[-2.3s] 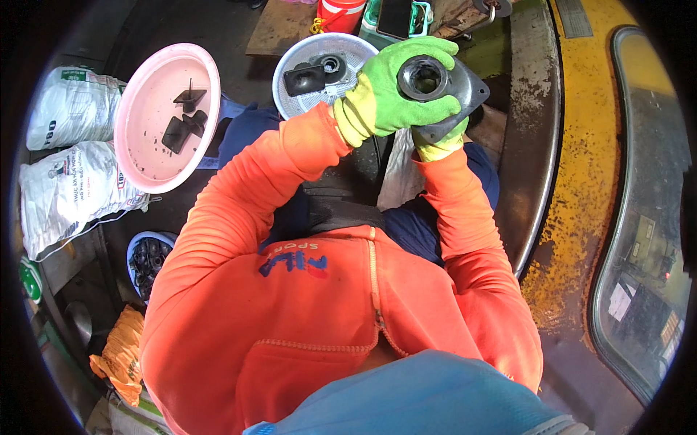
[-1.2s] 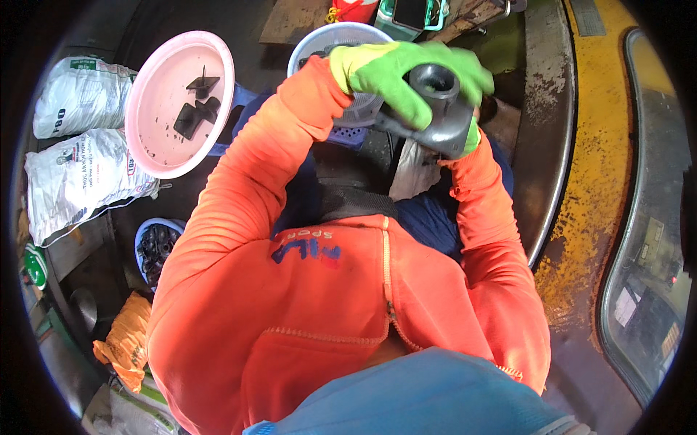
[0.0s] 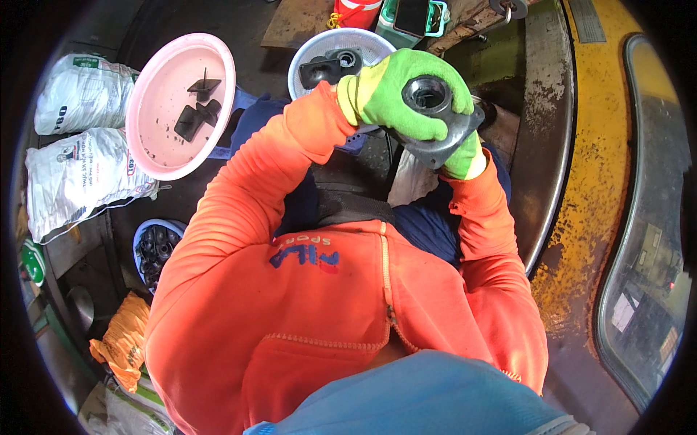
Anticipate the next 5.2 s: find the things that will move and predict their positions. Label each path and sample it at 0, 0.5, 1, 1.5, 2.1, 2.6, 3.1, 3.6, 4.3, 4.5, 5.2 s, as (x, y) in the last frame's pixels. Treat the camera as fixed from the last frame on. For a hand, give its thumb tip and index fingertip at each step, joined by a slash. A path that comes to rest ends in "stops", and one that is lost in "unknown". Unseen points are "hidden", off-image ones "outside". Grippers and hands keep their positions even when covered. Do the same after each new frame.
black flanged plastic funnel part: (433, 113) (449, 78) (444, 98) (419, 152) (449, 94) (431, 137) (419, 59) (443, 70) (397, 63) (396, 55) (415, 43)
small trimming knife: hidden hidden hidden hidden hidden hidden (429, 106) (434, 90) (439, 71) (435, 69) (425, 81)
left hand: (437, 131)/(456, 106) (453, 102)/(464, 53) (454, 116)/(463, 77) (404, 163)/(454, 143) (456, 113)/(470, 79) (426, 173)/(461, 142) (386, 46)/(449, 51) (408, 23)/(437, 27) (404, 29)/(432, 30) (398, 30)/(432, 18) (424, 63)/(435, 4)
right hand: (399, 128)/(403, 92) (422, 86)/(423, 65) (405, 102)/(416, 63) (389, 161)/(390, 108) (420, 79)/(426, 55) (403, 154)/(401, 105) (441, 89)/(409, 116) (469, 68)/(454, 53) (443, 80)/(441, 62) (434, 80)/(432, 62) (431, 84)/(407, 83)

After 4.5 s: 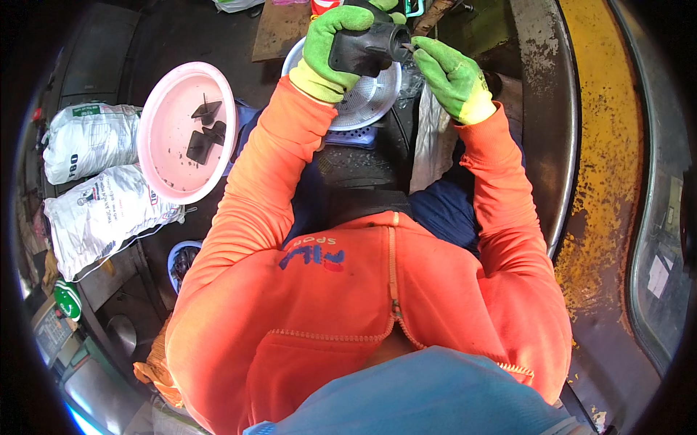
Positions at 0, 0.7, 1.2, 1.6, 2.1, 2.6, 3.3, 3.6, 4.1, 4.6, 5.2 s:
black flanged plastic funnel part: (367, 43) (378, 27) (384, 27) (402, 67) (370, 43) (363, 39) (369, 38) (376, 38) (365, 20) (307, 16) (254, 240)
small trimming knife: (414, 48) (405, 62) (446, 74) (440, 67) (441, 42) (408, 48) (400, 60) (400, 69) (473, 47) (425, 57) (431, 86)
left hand: (360, 18)/outside (389, 45)/outside (398, 55)/outside (383, 18)/(426, 28) (358, 14)/(395, 3) (349, 22)/outside (371, 52)/outside (385, 58)/(384, 1) (354, 15)/outside (261, 13)/(273, 0) (251, 247)/(256, 243)
right hand: (416, 59)/(410, 42) (411, 63)/(389, 68) (441, 44)/(416, 49) (432, 61)/(422, 41) (433, 47)/(426, 39) (410, 58)/(407, 42) (398, 69)/(388, 60) (405, 66)/(382, 79) (480, 41)/(466, 41) (425, 36)/(404, 46) (419, 51)/(409, 63)

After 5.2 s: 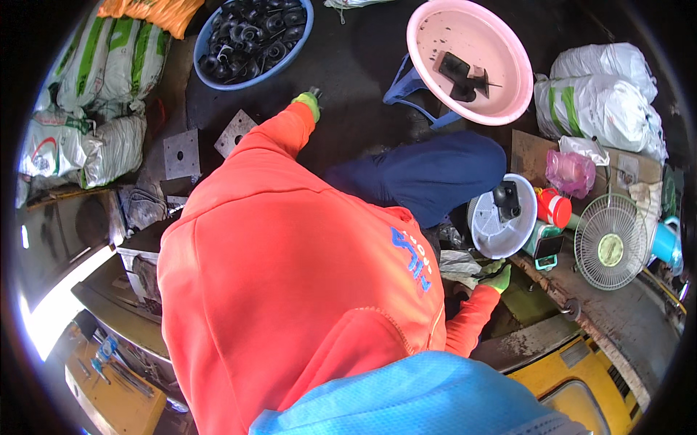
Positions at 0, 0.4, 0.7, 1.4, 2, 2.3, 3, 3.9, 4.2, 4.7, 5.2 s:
small trimming knife: (487, 274) (480, 283) (485, 272) (499, 212) (483, 217) (479, 211) (483, 192) (523, 289) (535, 225) (534, 104) (441, 36)
yellow sliding machine door with window: (572, 411) (572, 411) (572, 411) (572, 411) (572, 411) (555, 404) (582, 401) (582, 401) (582, 401) (600, 397) (595, 399)
black flanged plastic funnel part: hidden hidden hidden hidden hidden hidden hidden outside (556, 417) (551, 144) (447, 63)
left hand: (307, 90)/(310, 95) (285, 49)/(278, 49) (380, 58)/(384, 49) (493, 220)/(485, 231) (482, 226)/(476, 230) (476, 219)/(466, 223) (485, 199)/(475, 203) (513, 303)/(506, 299) (564, 361)/(546, 369) (525, 133)/(530, 133) (438, 49)/(432, 46)
right hand: (511, 265)/(504, 260) (504, 274)/(495, 268) (505, 263)/(501, 256) outside outside outside outside outside (528, 431)/(539, 430) (556, 419)/(546, 430) (551, 405)/(551, 401)

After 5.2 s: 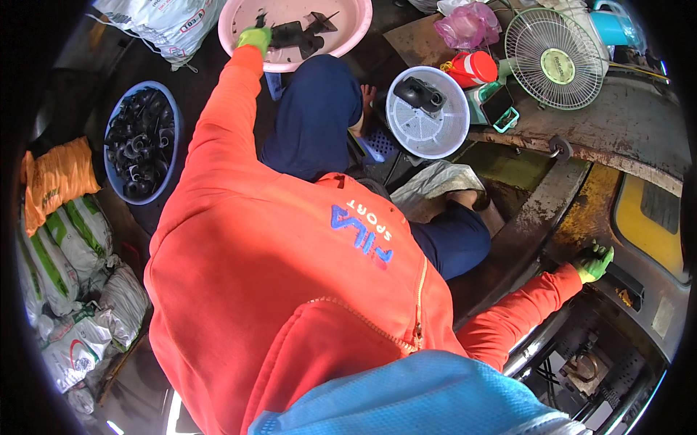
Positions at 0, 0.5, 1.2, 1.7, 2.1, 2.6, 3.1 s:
small trimming knife: (260, 22) (410, 112) (393, 135) (379, 129) (376, 127) hidden hidden
yellow sliding machine door with window: (648, 223) (655, 255) (624, 346) (595, 374) stops
black flanged plastic funnel part: (283, 36) (264, 37) stops
left hand: (267, 33)/(263, 34) (417, 121)/(423, 130) (398, 145)/(385, 152) (383, 139)/(369, 145) (379, 139)/(368, 143) (373, 141)/(362, 144) (371, 138)/(360, 141)
right hand: (609, 251)/(606, 248) (576, 306)/(577, 306) (566, 371)/(563, 401) (551, 381)/(551, 406) (552, 380)/(550, 408) (547, 378)/(550, 402) (547, 377)/(554, 396)

